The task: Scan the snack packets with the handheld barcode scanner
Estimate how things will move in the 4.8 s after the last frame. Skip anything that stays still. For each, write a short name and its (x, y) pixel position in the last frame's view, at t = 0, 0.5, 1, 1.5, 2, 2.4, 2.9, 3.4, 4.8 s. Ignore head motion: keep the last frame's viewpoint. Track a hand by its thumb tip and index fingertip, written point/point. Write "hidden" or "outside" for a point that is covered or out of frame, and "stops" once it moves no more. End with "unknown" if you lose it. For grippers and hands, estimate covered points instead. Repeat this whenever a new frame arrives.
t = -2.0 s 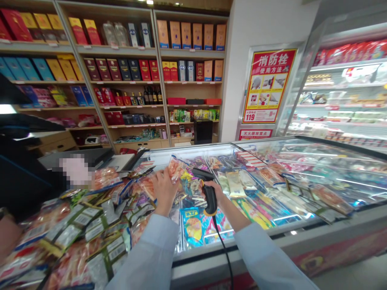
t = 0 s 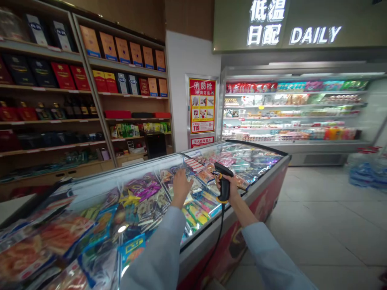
black and yellow barcode scanner: (224, 182) (234, 187) (233, 187) (232, 187) (219, 184) (166, 191) (146, 212) (149, 211) (125, 210)
orange snack packet with blue edges: (204, 175) (206, 173) (207, 174) (205, 176) (164, 171) (110, 181) (88, 199) (106, 198) outside
left hand: (190, 179)/(185, 170) (211, 184)/(200, 167) (211, 185)/(205, 172) (206, 187)/(201, 173) (169, 182)/(161, 164) (123, 193)/(113, 174) (103, 212)/(95, 190) (115, 216)/(115, 192) outside
right hand: (223, 176)/(221, 177) (233, 181)/(231, 182) (232, 181)/(230, 182) (231, 181)/(229, 183) (217, 179)/(216, 180) (161, 182)/(159, 185) (138, 204)/(138, 206) (138, 207)/(140, 209) (121, 200)/(118, 204)

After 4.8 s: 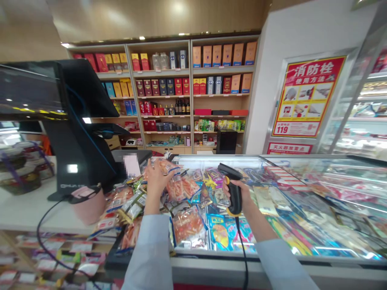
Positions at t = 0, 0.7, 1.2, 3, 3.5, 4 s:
black and yellow barcode scanner: (234, 190) (222, 197) (263, 194) outside (386, 233) outside
orange snack packet with blue edges: hidden hidden hidden (329, 191) (321, 190) (312, 188)
orange snack packet with blue edges: hidden hidden hidden (373, 221) (358, 217) (344, 213)
left hand: (174, 171)/(160, 159) (164, 176)/(150, 170) (188, 161)/(178, 151) (330, 203)/(337, 194) unknown
right hand: (231, 181)/(227, 183) (220, 190)/(216, 192) (263, 186)/(256, 184) outside (384, 220)/(381, 223) outside/(379, 224)

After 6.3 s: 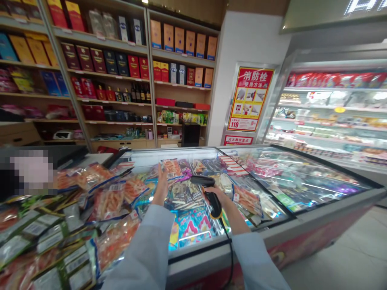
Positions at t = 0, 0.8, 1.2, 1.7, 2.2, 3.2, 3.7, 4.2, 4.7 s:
black and yellow barcode scanner: (210, 197) (215, 192) (192, 192) (172, 206) (174, 206) (208, 221) (285, 263) (291, 278) (269, 253)
orange snack packet with blue edges: (171, 168) (134, 161) (94, 153) (36, 218) (42, 218) (52, 214) stops
orange snack packet with blue edges: (247, 200) (247, 200) (247, 200) (247, 200) (247, 200) (247, 200) (247, 200) (245, 198) (228, 188)
right hand: (204, 189)/(203, 191) (211, 186)/(207, 185) (191, 185)/(188, 186) (170, 196)/(168, 199) (172, 196)/(169, 200) (198, 209)/(199, 210) (280, 244)/(282, 246) (285, 256)/(287, 262) (258, 251)/(263, 246)

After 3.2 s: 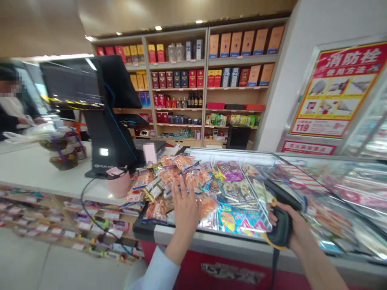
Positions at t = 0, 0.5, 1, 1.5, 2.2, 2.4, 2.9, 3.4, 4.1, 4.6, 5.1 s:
black and yellow barcode scanner: (282, 216) outside outside (371, 277) (252, 202) (254, 205) (250, 207) (252, 207) (244, 193) (256, 208) (317, 231)
orange snack packet with blue edges: (327, 219) (327, 219) (321, 215) (297, 197) (235, 170) (234, 170) (232, 169) (231, 165) (171, 160) (176, 167) (189, 189)
left hand: (193, 197)/(189, 182) (251, 206)/(249, 191) (304, 208)/(296, 201) (276, 184)/(278, 187) (223, 164)/(223, 165) (222, 163)/(222, 163) (219, 162)/(219, 163) (219, 158)/(219, 159) (174, 156)/(165, 149) (186, 166)/(176, 155) (204, 171)/(195, 160)
right hand: (271, 202)/(269, 205) outside outside (350, 267)/(359, 267) (253, 212)/(253, 201) (256, 215)/(257, 206) (255, 219)/(253, 208) (257, 221)/(255, 210) (243, 202)/(244, 191) (253, 218)/(254, 208) (311, 236)/(314, 228)

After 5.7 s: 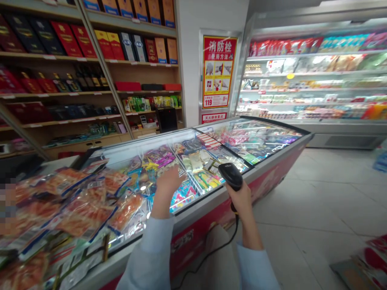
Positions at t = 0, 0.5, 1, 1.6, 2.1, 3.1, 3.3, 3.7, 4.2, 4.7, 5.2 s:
black and yellow barcode scanner: (232, 179) (240, 180) (246, 178) (239, 163) (215, 164) (160, 166) (160, 166) (162, 166) (165, 161) (212, 146) (246, 157)
green and silver snack packet: (209, 164) (207, 161) (207, 162) (201, 159) (158, 149) (102, 157) (103, 157) (111, 166) (119, 176) (127, 185) (127, 185)
left hand: (182, 175)/(175, 167) (215, 169)/(205, 159) (208, 169)/(206, 165) (198, 165)/(200, 163) (154, 155)/(155, 153) (108, 166)/(108, 169) (109, 167)/(108, 170) (100, 170)/(97, 165) (102, 169)/(93, 160) (141, 153)/(132, 146) (214, 159)/(205, 152)
right hand: (226, 182)/(230, 177) (235, 179)/(238, 177) (241, 171)/(243, 175) (237, 157)/(237, 160) unknown

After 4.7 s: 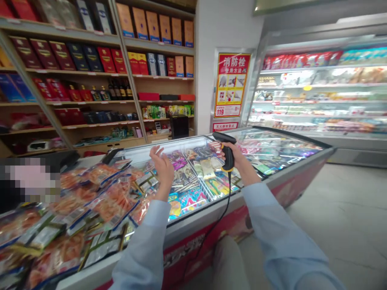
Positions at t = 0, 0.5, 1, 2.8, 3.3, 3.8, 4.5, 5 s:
black and yellow barcode scanner: (227, 152) (261, 166) (259, 174) (178, 167) (179, 171) (182, 169) (193, 183) hidden
green and silver snack packet: hidden (240, 181) (236, 180) (148, 156) (148, 155) (145, 163) hidden hidden
left hand: (165, 154)/(158, 147) (228, 166)/(219, 159) (239, 184)/(229, 175) (151, 163)/(146, 158) (152, 163)/(147, 158) (153, 163)/(149, 162) (29, 166)/(20, 159) (25, 154)/(25, 154)
right hand: (222, 144)/(223, 146) (256, 157)/(257, 159) (257, 166)/(256, 168) (172, 162)/(173, 163) (172, 166)/(174, 167) (177, 162)/(178, 165) (186, 177)/(189, 174) unknown

